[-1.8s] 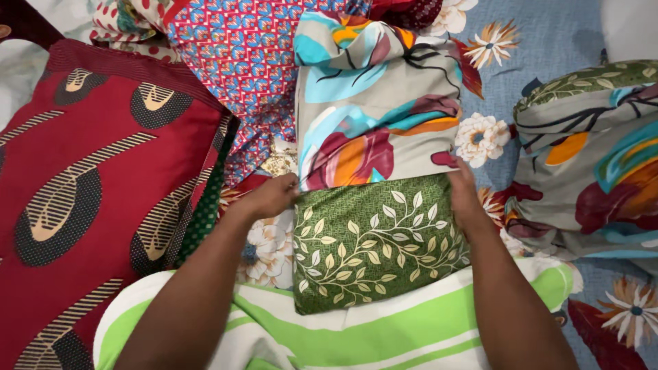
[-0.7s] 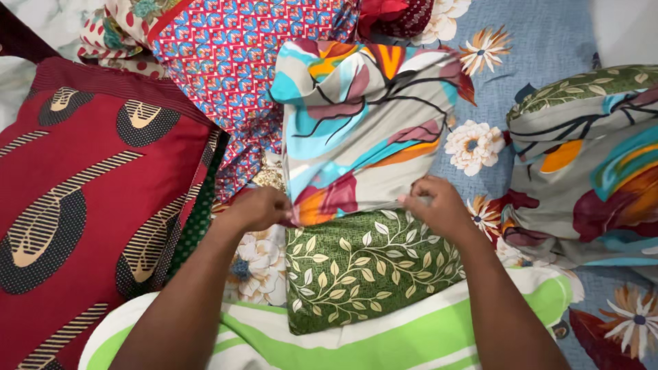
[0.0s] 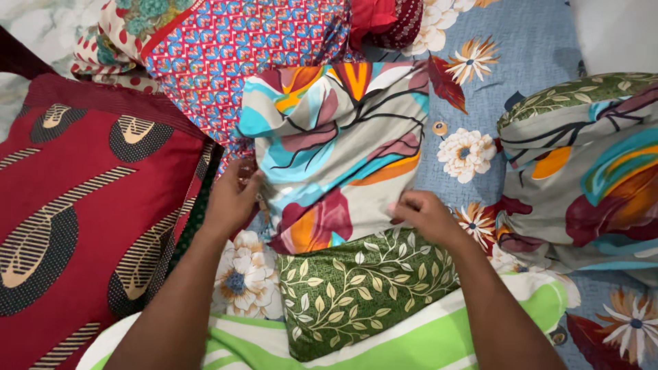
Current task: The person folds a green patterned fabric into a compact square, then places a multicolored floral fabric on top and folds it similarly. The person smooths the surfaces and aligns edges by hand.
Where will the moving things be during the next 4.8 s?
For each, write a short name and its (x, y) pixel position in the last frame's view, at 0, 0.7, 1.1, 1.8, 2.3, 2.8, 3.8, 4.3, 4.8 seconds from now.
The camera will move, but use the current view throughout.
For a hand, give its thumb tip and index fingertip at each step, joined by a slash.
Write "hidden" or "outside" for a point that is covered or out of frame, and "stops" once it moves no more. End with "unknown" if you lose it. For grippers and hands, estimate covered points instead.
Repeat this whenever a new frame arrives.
left hand: (264, 179)/(256, 166) (263, 189)/(269, 184) (259, 175)/(256, 160) (264, 173)/(265, 168) (271, 209)/(270, 208) (269, 186)/(263, 176) (266, 208)/(273, 201) (273, 167)/(262, 144) (296, 184)/(294, 173)
right hand: (392, 206)/(401, 216) (417, 181)/(413, 170) (418, 203)/(417, 209) (429, 165)/(428, 163) (419, 170)/(419, 170) (420, 170)/(419, 171) (416, 178)/(415, 181) (427, 169)/(430, 163) (411, 213)/(409, 212)

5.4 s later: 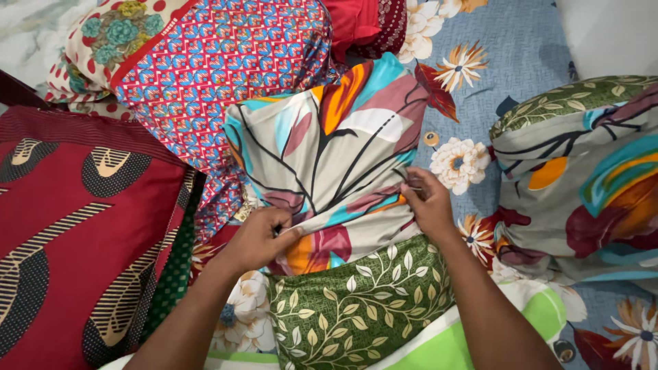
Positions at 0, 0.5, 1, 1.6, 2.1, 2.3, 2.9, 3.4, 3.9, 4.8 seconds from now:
green leaf-patterned pillow: (358, 303) (358, 303) (358, 303) (356, 306) (358, 312) (357, 305) (361, 322) (362, 318) (360, 318) (356, 333)
gray multicolored floral pillowcase: (329, 170) (328, 168) (327, 173) (330, 180) (327, 185) (329, 176) (327, 199) (330, 197) (327, 199) (343, 189)
left hand: (297, 233)/(280, 238) (287, 216)/(280, 233) (246, 199)/(235, 172) (254, 217)/(252, 226) (244, 210)/(252, 191) (245, 198)/(251, 185) (273, 225)/(277, 233) (278, 236)/(259, 200) (280, 215)/(250, 180) (280, 232)/(289, 206)
right hand: (402, 187)/(408, 170) (405, 179)/(405, 174) (411, 173)/(410, 173) (405, 183)/(403, 184) (395, 209)/(386, 211) (429, 171)/(405, 169) (406, 187)/(385, 200) (402, 218)/(409, 204) (408, 219)/(411, 223) (432, 182)/(428, 161)

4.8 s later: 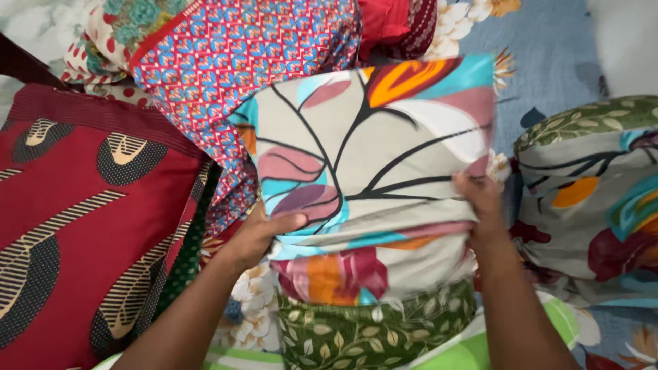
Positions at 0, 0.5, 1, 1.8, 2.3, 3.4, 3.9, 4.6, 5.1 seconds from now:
green leaf-patterned pillow: (375, 329) (371, 295) (375, 297) (365, 313) (363, 320) (334, 282) (391, 280) (358, 331) (375, 328)
gray multicolored floral pillowcase: (368, 183) (349, 155) (353, 152) (353, 166) (350, 172) (430, 185) (434, 175) (437, 222) (433, 212)
left hand: (302, 219)/(311, 194) (303, 222)/(264, 189) (311, 269)/(267, 201) (315, 315)/(309, 260) (323, 310)/(316, 278) (469, 333)/(472, 300) (326, 271)/(307, 231) (353, 244)/(351, 217) (347, 238)/(353, 223)
right hand: (460, 183)/(456, 162) (427, 193)/(429, 179) (434, 203)/(451, 183) (417, 306)/(441, 239) (414, 276)/(431, 252) (423, 231)/(419, 235) (503, 216)/(489, 217) (392, 327)/(403, 316) (418, 308)/(422, 319)

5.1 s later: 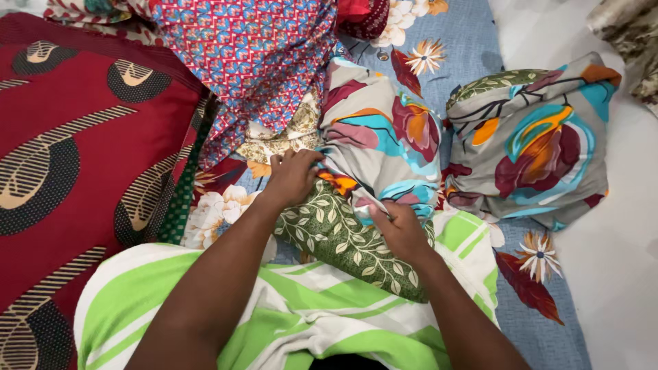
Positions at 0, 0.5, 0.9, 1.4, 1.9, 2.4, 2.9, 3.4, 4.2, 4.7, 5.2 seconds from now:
green leaf-patterned pillow: (339, 234) (345, 256) (364, 261) (347, 258) (318, 244) (337, 201) (364, 195) (363, 218) (299, 199) (333, 255) hidden
gray multicolored floral pillowcase: (380, 142) (376, 157) (379, 153) (384, 162) (392, 163) (372, 135) (369, 123) (372, 133) (371, 174) (364, 170) (349, 192)
left hand: (317, 170)/(321, 159) (290, 206)/(292, 203) (304, 236)/(306, 229) (342, 191)/(333, 196) (340, 165)/(332, 172) (312, 174)/(314, 151) (340, 162)/(338, 144) (312, 163)/(304, 135) (284, 156)/(290, 138) (266, 198)/(277, 178) (280, 203)/(266, 191)
right hand: (371, 211)/(374, 224) (385, 251)/(397, 201) (406, 228)/(408, 204) (417, 274)/(429, 231) (323, 289)/(333, 227) (357, 208)/(369, 182) (387, 180)/(398, 162) (378, 210)/(403, 187) (371, 288)/(393, 245) (393, 296)/(387, 280) (387, 269)/(385, 254)

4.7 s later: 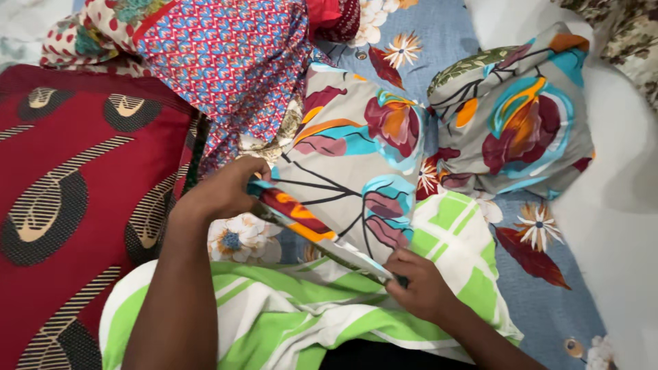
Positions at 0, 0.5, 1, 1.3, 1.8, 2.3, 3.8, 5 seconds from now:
green leaf-patterned pillow: (329, 250) hidden hidden hidden (210, 163) (202, 155) (233, 179) (257, 205)
gray multicolored floral pillowcase: (350, 164) (341, 188) (342, 185) (367, 144) (312, 150) (310, 153) (337, 157) (327, 160)
left hand: (259, 203)/(268, 182) (276, 207)/(262, 198) (305, 195)/(293, 180) (410, 202)/(402, 150) (299, 237)/(286, 220) (234, 163)/(185, 177) (217, 169)/(196, 145) (220, 162)/(196, 133)
right hand: (392, 282)/(384, 267) (384, 258)/(382, 244) (374, 211)/(382, 202) (403, 180)/(368, 179) (340, 240)/(335, 223) (407, 151)/(423, 148) (231, 148)/(245, 119) (282, 139)/(281, 140)

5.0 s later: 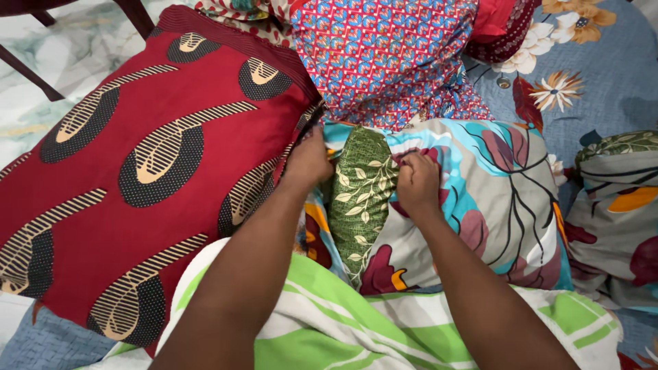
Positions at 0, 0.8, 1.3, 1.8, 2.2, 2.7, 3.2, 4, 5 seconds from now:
green leaf-patterned pillow: (362, 195) (362, 195) (362, 195) (362, 195) hidden hidden hidden (350, 146) (350, 149)
gray multicolored floral pillowcase: (447, 206) (442, 204) (440, 204) (444, 209) (449, 212) (441, 210) (432, 213) (425, 197) (436, 185)
left hand: (329, 163)/(318, 127) (361, 135)/(355, 112) (350, 159)/(350, 121) (352, 171)/(360, 142) (354, 144)/(357, 137) (356, 160)/(359, 153) (365, 155)/(338, 124) (348, 150)/(316, 104) (400, 181)/(416, 147)
right hand: (407, 166)/(405, 165) (365, 188)/(389, 155) (356, 286)/(366, 271) (363, 294)/(372, 271) (375, 293)/(382, 281) (379, 299)/(385, 298) (451, 246)/(457, 245) (527, 217)/(545, 224) (405, 232)/(429, 194)

